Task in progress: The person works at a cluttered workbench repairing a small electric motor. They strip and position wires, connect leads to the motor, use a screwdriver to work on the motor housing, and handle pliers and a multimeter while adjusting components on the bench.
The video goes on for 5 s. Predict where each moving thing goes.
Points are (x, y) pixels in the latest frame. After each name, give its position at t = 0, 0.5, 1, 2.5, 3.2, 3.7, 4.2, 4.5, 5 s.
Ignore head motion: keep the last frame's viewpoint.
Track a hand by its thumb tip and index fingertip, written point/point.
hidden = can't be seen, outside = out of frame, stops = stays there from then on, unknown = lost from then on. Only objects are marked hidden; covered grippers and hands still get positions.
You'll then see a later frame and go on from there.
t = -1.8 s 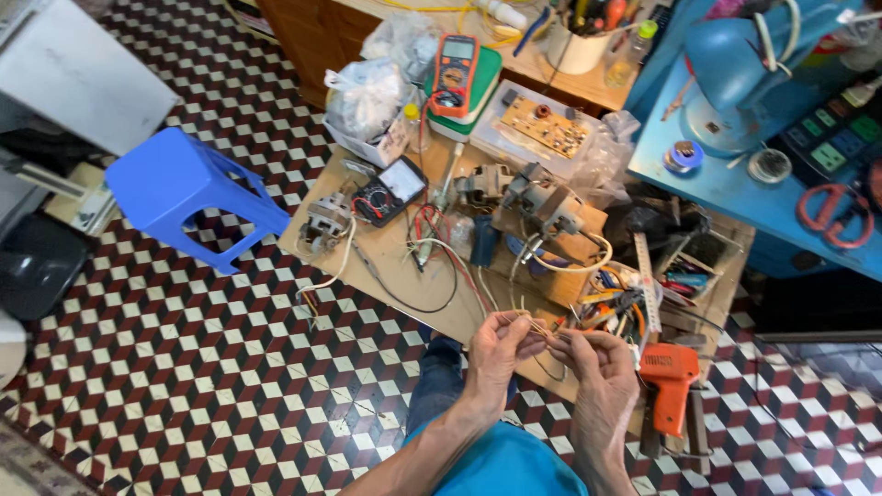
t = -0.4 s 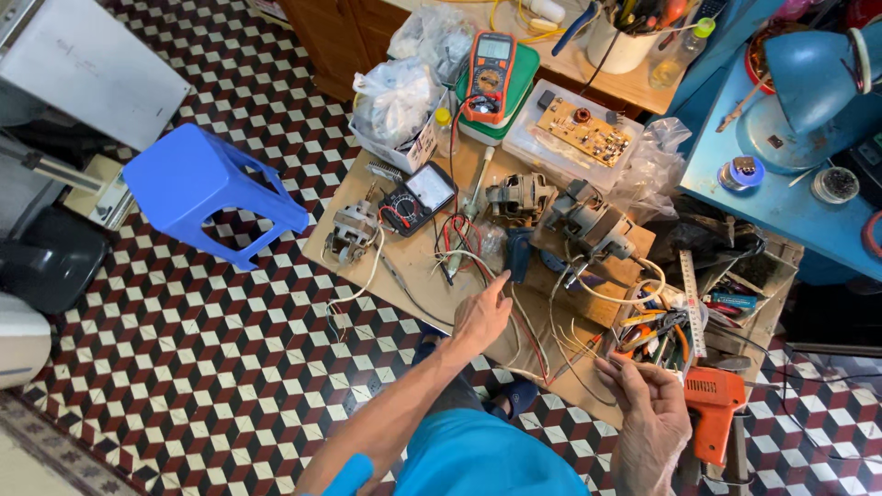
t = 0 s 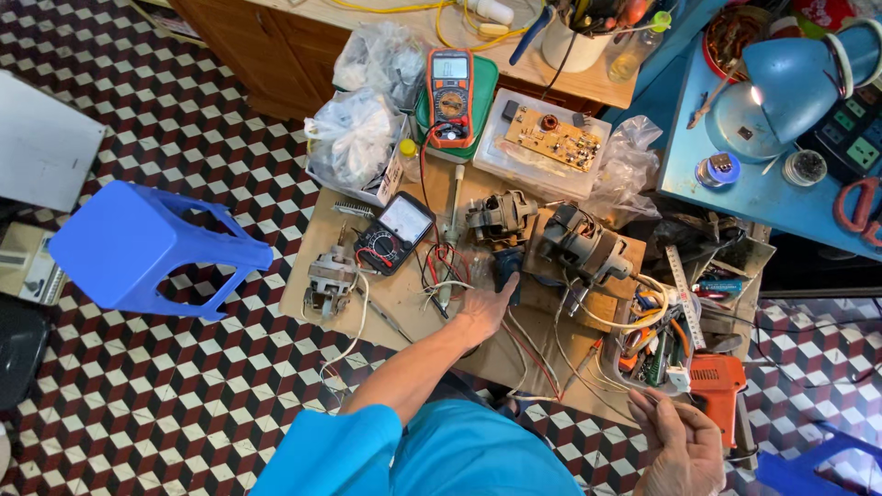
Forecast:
grey motor cable with thin coloured leads: (595, 384) (583, 386) (570, 383) (585, 379) (585, 379) (585, 379) (596, 383) (589, 386) (619, 417)
black multimeter probe: (387, 318) (387, 318) (387, 318) (387, 318) (388, 328) (388, 323) (504, 285) (561, 307) (512, 289)
red-tipped multimeter probe: (588, 355) (588, 355) (588, 355) (588, 355) (588, 407) (588, 448) (698, 340) (700, 337) (772, 338)
left hand: (497, 308)/(523, 260) (502, 256)/(503, 222) (492, 239)/(492, 230) (406, 296)/(392, 288) (416, 338)/(410, 347) (408, 335)/(393, 339) (491, 302)/(500, 300) (535, 317)/(541, 298) (513, 289)/(511, 286)
right hand: (670, 402)/(674, 406) (660, 421)/(667, 424) (647, 428)/(651, 429) (775, 378)/(768, 369) (574, 362)/(570, 370) (570, 437)/(567, 433) (663, 330)/(665, 321) (652, 319)/(646, 318) (709, 324)/(695, 323)

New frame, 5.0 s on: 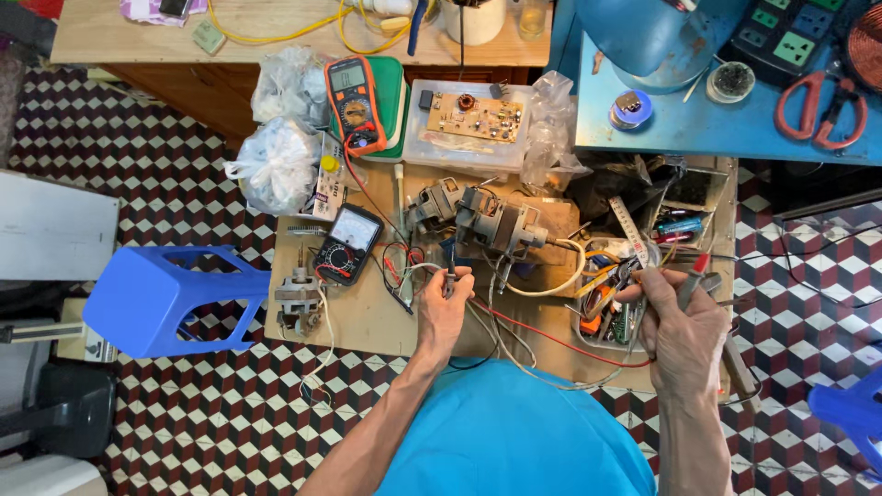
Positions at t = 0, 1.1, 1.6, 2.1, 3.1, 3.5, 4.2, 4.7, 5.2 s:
grey motor cable with thin coloured leads: (572, 384) (591, 380) (615, 381) (585, 375) (567, 372) stops
black multimeter probe: (449, 278) (499, 294) (411, 318) (506, 276) (505, 268) (508, 274) (514, 272) (470, 273) (494, 269)
red-tipped multimeter probe: (692, 281) (684, 266) (731, 289) (630, 269) (606, 248) (610, 254) (594, 263) (617, 259) (617, 263)
left hand: (469, 275)/(471, 271) (520, 294)/(519, 298) (431, 309)/(439, 304) (505, 273)/(514, 273) (521, 259)/(527, 247) (540, 260)/(542, 254) (542, 261)/(542, 257) (493, 251)/(499, 253) (498, 258)/(521, 272)
right hand: (654, 274)/(643, 275) (651, 266)/(641, 271) (696, 284)/(690, 285) (599, 272)/(594, 272) (579, 254)/(568, 261) (581, 259)/(572, 259) (574, 267)/(564, 272) (592, 260)/(587, 270) (591, 265)/(583, 268)

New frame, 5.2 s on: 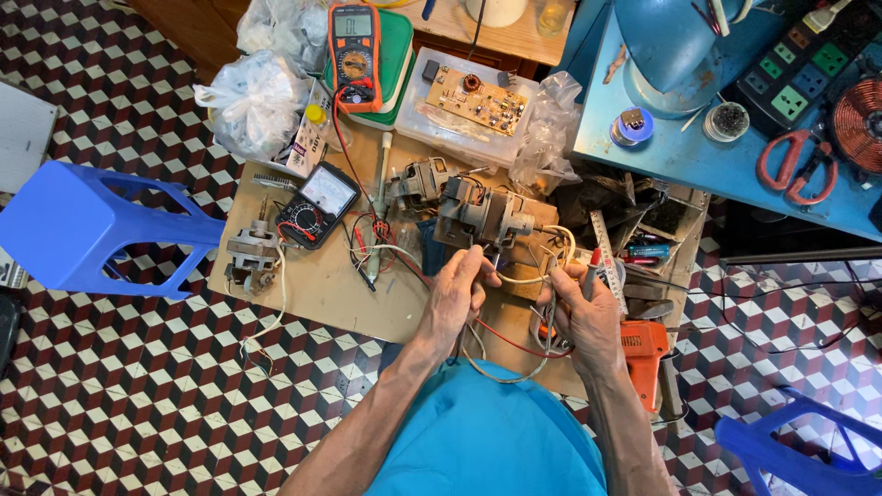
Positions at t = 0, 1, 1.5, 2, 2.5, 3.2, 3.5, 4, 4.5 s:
grey motor cable with thin coloured leads: (526, 376) (526, 378) (526, 378) (527, 378) (533, 370) (549, 318) (543, 320) (531, 330) (531, 332)
black multimeter probe: (469, 259) (486, 283) (484, 290) (482, 294) (472, 297) (456, 302) (449, 305) (438, 303) (438, 302)
red-tipped multimeter probe: (590, 274) (581, 278) (577, 279) (576, 279) (592, 287) (621, 303) (593, 302) (563, 337) (562, 337)
left hand: (474, 249)/(493, 268) (493, 264)/(506, 255) (498, 266)/(507, 259) (500, 265)/(509, 261) (512, 270)/(522, 270) (531, 281)/(533, 274) (528, 295)/(530, 281) (520, 308)/(518, 305) (528, 306)/(521, 300)
right hand: (563, 272)/(554, 274) (549, 278)/(547, 271) (546, 281)/(543, 273) (547, 281)/(542, 275) (563, 283)/(546, 282) (637, 278)/(600, 252) (602, 281)/(594, 247) (542, 297)/(526, 283) (545, 297)/(531, 278)

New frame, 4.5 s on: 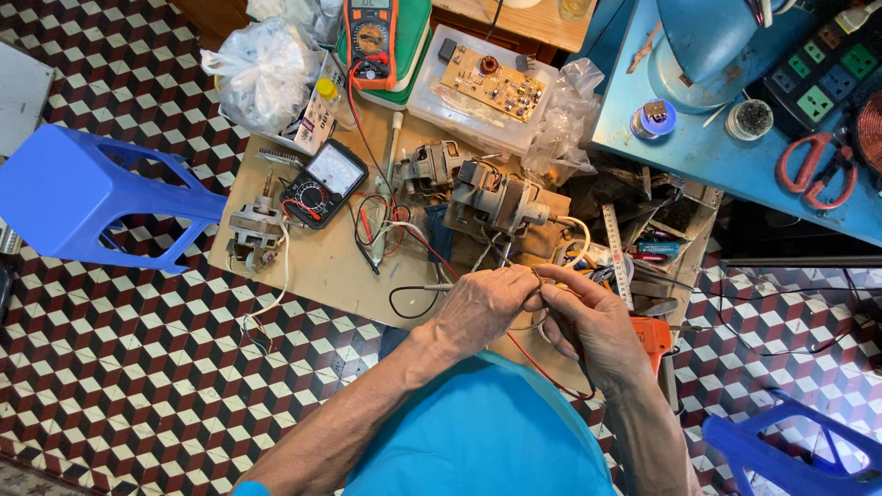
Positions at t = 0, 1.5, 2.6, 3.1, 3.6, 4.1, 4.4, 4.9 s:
grey motor cable with thin coloured leads: (536, 322) (516, 268) (534, 273) (545, 288) (540, 280) (541, 269) (544, 254) (539, 258)
black multimeter probe: (444, 288) (435, 273) (437, 220) (457, 242) stops
red-tipped multimeter probe: (566, 328) (571, 282) (554, 257) (562, 268) stops
left hand: (535, 296)/(528, 289) (447, 245)/(457, 241) (442, 184)/(454, 189) (467, 196)/(479, 195) (465, 195)/(477, 194) (469, 198)/(479, 199) (476, 197)/(484, 200) (472, 193)/(483, 193)
right hand: (552, 288)/(538, 268) (570, 259)/(561, 241) (558, 242)/(561, 221) (572, 244)/(577, 225) (563, 244)/(567, 227) stops

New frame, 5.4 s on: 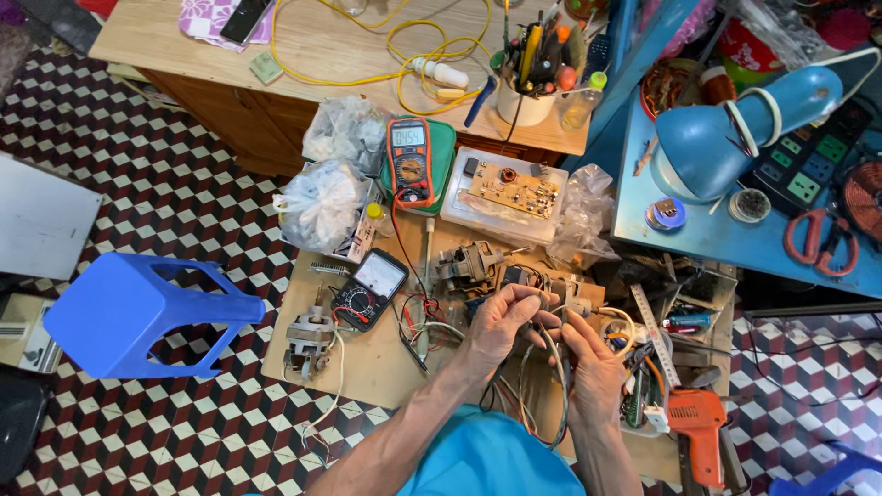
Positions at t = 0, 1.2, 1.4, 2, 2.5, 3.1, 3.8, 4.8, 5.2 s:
grey motor cable with thin coloured leads: (562, 372) (587, 427) (586, 432) (580, 432) (581, 428) (581, 430) (573, 426) (584, 408) (585, 391)
black multimeter probe: (507, 353) (518, 340) (518, 340) hidden hidden hidden (492, 349) (486, 348) (494, 347)
red-tipped multimeter probe: (568, 347) (581, 359) (578, 358) (576, 348) (574, 347) (576, 353) (565, 350) (582, 345) (597, 336)
left hand: (531, 300)/(545, 298) (541, 328)/(547, 323) (540, 332)/(547, 324) (543, 328)/(547, 320) (541, 331)/(542, 325) (541, 336)/(545, 331) (509, 313)/(522, 317) (495, 309)/(509, 307) (502, 304)/(516, 300)
right hand: (570, 331)/(569, 311) (573, 329)/(562, 301) (567, 331)/(554, 312) (574, 328)/(561, 306) (573, 327)/(562, 307) (575, 332)/(564, 311) (566, 325)/(554, 301) (587, 317)/(576, 293) (608, 318)/(598, 292)

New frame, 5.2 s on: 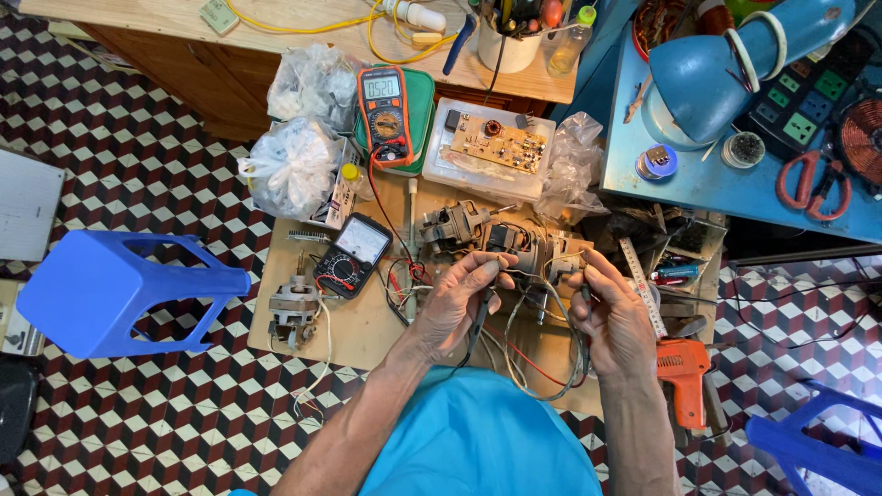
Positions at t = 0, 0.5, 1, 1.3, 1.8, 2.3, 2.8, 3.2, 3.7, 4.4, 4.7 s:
grey motor cable with thin coloured leads: (573, 347) (602, 342) (585, 337) (553, 339) (526, 337) (543, 346) (571, 340) (547, 386) stops
black multimeter probe: (482, 309) (503, 316) (496, 309) (471, 303) (453, 299) (469, 303) (491, 287) (503, 272) (509, 281) stops
red-tipped multimeter probe: (586, 292) (611, 301) (595, 298) (562, 297) (534, 300) (543, 299) (574, 302) (547, 303) (541, 290) stops
left hand: (489, 265)/(504, 260) (516, 271)/(533, 269) (518, 265)/(537, 261) (478, 259)/(493, 257) (452, 259)/(467, 256) (477, 259)/(492, 261) (510, 256)/(522, 258) (518, 252)/(526, 251) (520, 256)/(526, 257) stops
right hand: (597, 274)/(587, 248) (622, 281)/(615, 258) (604, 278)/(599, 253) (568, 271)/(566, 248) (538, 267)/(535, 246) (548, 263)/(545, 243) (583, 271)/(580, 252) (549, 298)/(548, 267) (535, 291)/(533, 264) stops

